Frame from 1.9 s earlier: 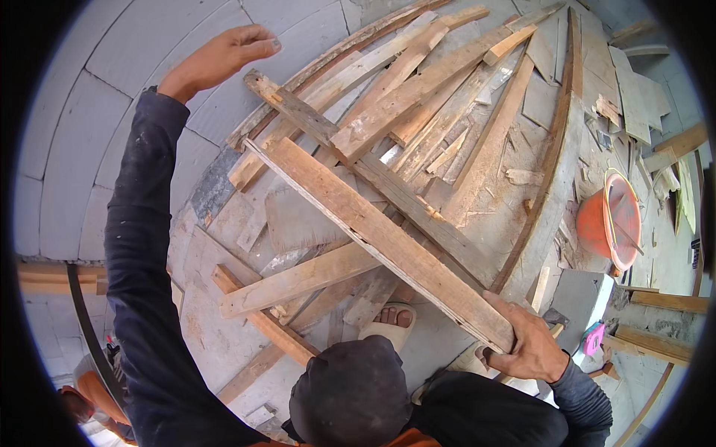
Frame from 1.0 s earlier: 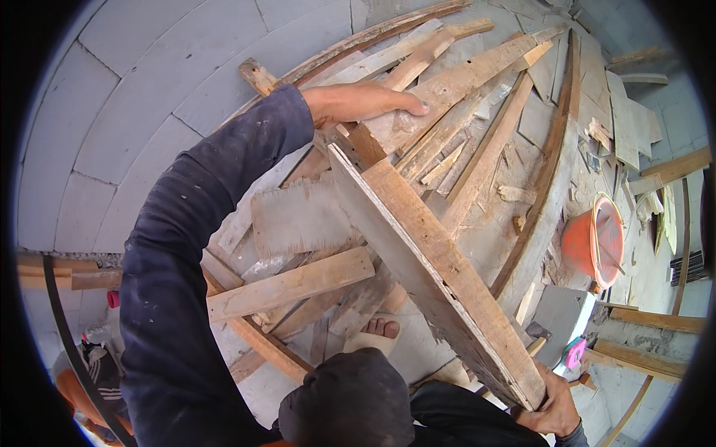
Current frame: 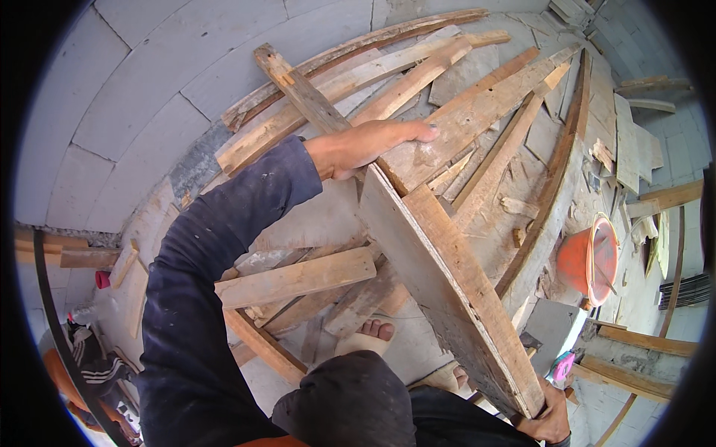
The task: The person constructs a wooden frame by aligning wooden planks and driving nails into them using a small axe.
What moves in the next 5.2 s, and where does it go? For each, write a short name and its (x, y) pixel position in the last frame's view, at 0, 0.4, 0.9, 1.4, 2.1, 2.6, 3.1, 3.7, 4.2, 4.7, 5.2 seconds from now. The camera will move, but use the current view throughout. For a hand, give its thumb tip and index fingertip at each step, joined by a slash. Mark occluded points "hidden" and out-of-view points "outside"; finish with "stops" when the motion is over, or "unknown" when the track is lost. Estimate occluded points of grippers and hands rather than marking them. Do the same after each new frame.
plywood panel with timber batten: (447, 285) (443, 301) (444, 300) (442, 297) (417, 305) (423, 312) (425, 319) (432, 323) (432, 325) (452, 338) (459, 348)
long wooden plank: (481, 112) (467, 125) (470, 127) (467, 129) (482, 144) (490, 157) (501, 157) (502, 169) (504, 169) (505, 173) (508, 179)
left hand: (431, 134)/(423, 144) (405, 151)/(413, 166) (397, 155)/(408, 160) (374, 162)/(397, 158) (400, 176)/(419, 162) (424, 192)/(438, 177) (434, 199)/(441, 175) (433, 214)/(449, 210) (445, 234)/(438, 187) (421, 301)/(438, 189) (425, 301)/(442, 186)
right hand: (518, 414)/(524, 381) (510, 418)/(516, 381) (510, 417)/(516, 380) (503, 409)/(517, 365) (395, 262)/(428, 182) (418, 278)/(435, 207) (421, 281)/(460, 191) (427, 290)/(464, 197) (430, 297)/(466, 203) (425, 302)/(469, 198) (437, 322)/(483, 227)

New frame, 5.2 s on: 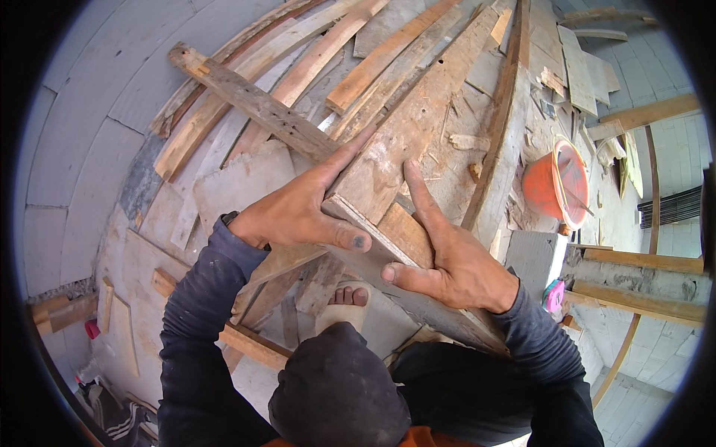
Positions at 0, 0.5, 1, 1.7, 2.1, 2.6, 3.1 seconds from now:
plywood panel with timber batten: (423, 299) (439, 300) (452, 305) (412, 312) (405, 316) (412, 315) (419, 313)
long wooden plank: (431, 103) (440, 101) (453, 76) (401, 73) (403, 70) (412, 75) (389, 76)
left hand: (370, 255)/(366, 130) (384, 253)/(367, 131) (360, 249)/(354, 148) (296, 197)/(292, 137) (296, 192)/(293, 138) (294, 207)/(293, 152) (329, 214)/(312, 169)
right hand: (390, 275)/(417, 162) (395, 272)/(415, 158) (482, 275)/(486, 206) (553, 341)/(527, 340) (553, 345)/(519, 337) (579, 318)/(561, 310) (580, 223)/(577, 218)

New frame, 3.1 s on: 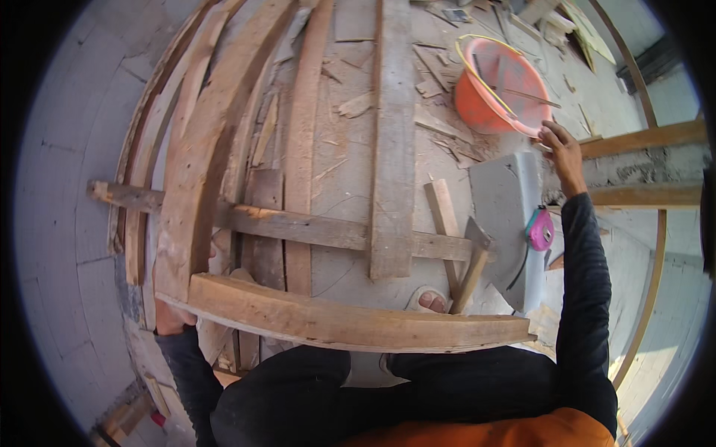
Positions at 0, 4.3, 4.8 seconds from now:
right hand: (550, 138)/(546, 132) (531, 188)/(531, 188) (552, 180)/(549, 185)

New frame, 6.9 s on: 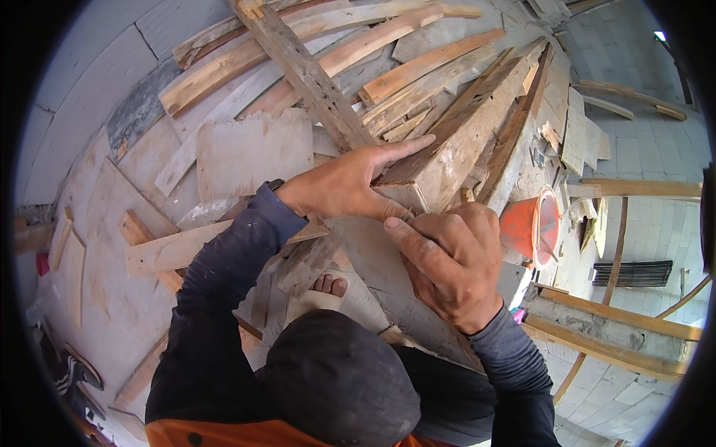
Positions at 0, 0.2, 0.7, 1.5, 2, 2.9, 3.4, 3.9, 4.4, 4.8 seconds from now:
plywood panel with timber batten: (401, 288) (394, 275) (393, 275) (416, 281) (414, 282) (416, 278) (426, 276) (395, 265) (397, 279) (405, 282)
long wooden plank: (475, 117) (474, 126) (466, 118) (485, 109) (486, 113) (489, 112) (473, 125) (434, 107) (413, 92) (465, 114)
metal nail: (405, 215) (411, 221) hidden hidden (378, 188) (427, 198) (463, 229) (476, 252) (468, 254) (489, 240)
left hand: (408, 226)/(431, 139) (410, 226)/(429, 136) (402, 236)/(413, 142) (406, 217)/(436, 136) (407, 222)/(435, 138) (405, 224)/(436, 139) (409, 227)/(423, 137) (362, 151)/(369, 147) (316, 136)/(318, 140) (458, 198)/(471, 180)
right hand: (410, 253)/(394, 225) (418, 257)/(408, 230) (447, 270)/(456, 249) (394, 250)/(381, 227) (399, 247)/(389, 222) (442, 211)/(436, 192) (467, 230)/(467, 224) (482, 254)/(476, 255) (471, 263)/(465, 258) (479, 248)/(475, 243)

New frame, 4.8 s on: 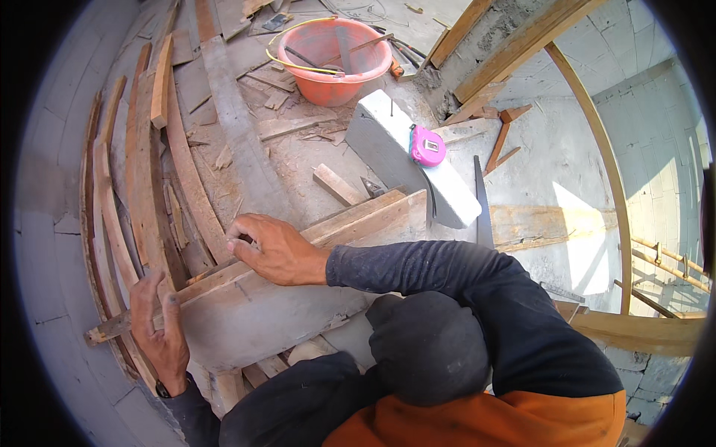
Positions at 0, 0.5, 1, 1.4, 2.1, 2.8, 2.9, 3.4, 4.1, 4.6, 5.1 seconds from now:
plywood panel with timber batten: (293, 288) (237, 351) stops
small axe with wooden handle: (374, 188) (374, 188) (362, 185) (379, 191) (451, 7) hidden hidden outside outside outside hidden
metal nail: (234, 220) (234, 229) (244, 271) hidden hidden hidden hidden outside hidden hidden hidden
left hand: (164, 297)/(152, 273) (234, 255)/(227, 223) (245, 268)/(247, 246) (265, 336)/(258, 308) (388, 434)/(397, 433) outside outside outside outside (307, 351)/(370, 296) (313, 310)/(331, 278)
right hand: (231, 248)/(235, 238) (242, 243)/(240, 240) (364, 197)/(379, 175) (386, 198)/(394, 191) (419, 23)/(404, 26) unknown

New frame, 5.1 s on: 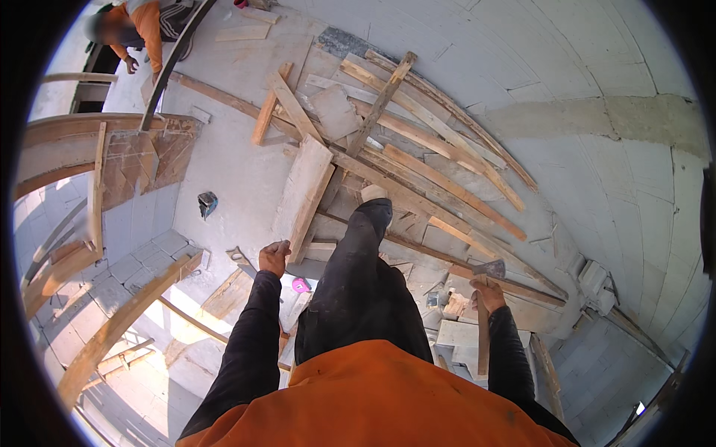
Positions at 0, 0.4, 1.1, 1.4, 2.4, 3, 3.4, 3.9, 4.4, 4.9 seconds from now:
small axe with wooden handle: (484, 302) (505, 213) (422, 202) (412, 166) (445, 141) (394, 155) (358, 122) (329, 131) (312, 139) (316, 140)
metal nail: hidden hidden (409, 228) (363, 219) hidden hidden hidden (308, 157) (313, 156) (319, 157)
left hand: (283, 241)/(286, 245) (300, 207)/(303, 209) (412, 227)/(415, 226) (366, 219)/(370, 216) (391, 215)/(392, 213) (345, 214)/(345, 212) (312, 188)/(307, 184) (312, 159)/(312, 156) (320, 156)/(319, 156) (324, 159)/(323, 159)
right hand: (470, 280)/(470, 282) (483, 211)/(486, 212) (400, 207)/(408, 203) (388, 168)/(397, 171) (405, 126)/(409, 134) (360, 150)/(369, 152) (349, 138)/(356, 133) (322, 146)/(320, 143) (313, 156)/(311, 150) (318, 155)/(316, 150)

